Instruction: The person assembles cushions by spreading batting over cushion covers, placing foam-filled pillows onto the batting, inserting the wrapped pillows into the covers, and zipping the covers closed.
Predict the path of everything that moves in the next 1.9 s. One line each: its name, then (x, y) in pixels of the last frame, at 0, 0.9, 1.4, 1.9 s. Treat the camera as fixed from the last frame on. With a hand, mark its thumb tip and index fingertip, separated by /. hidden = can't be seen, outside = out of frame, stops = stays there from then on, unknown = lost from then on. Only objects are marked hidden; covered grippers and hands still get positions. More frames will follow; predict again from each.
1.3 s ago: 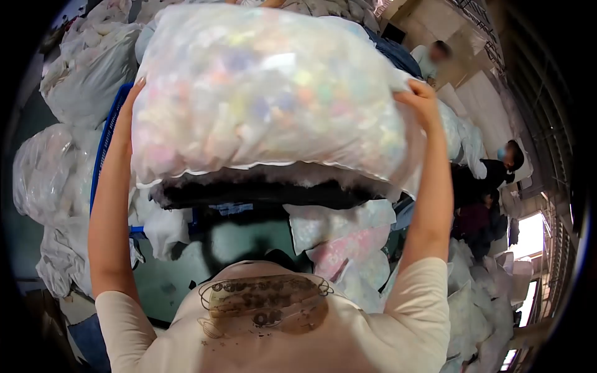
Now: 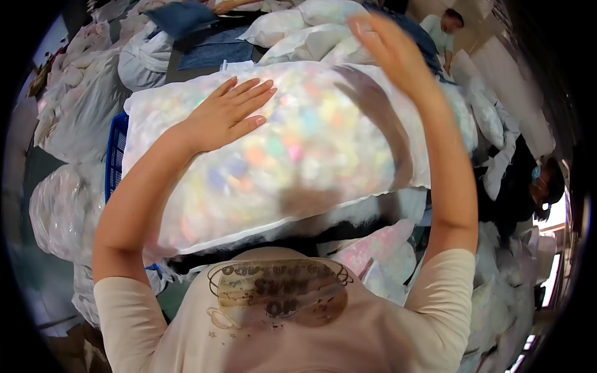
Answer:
white pillow with colorful foam filling: (275, 154) (265, 160) (261, 158) (268, 153)
left hand: (257, 121)/(270, 91) (223, 109)/(240, 87) (211, 117)/(212, 94) (202, 119)/(206, 97)
right hand: (358, 38)/(357, 31) (273, 94)/(271, 81) (232, 70)/(224, 53) (275, 5)/(290, 1)

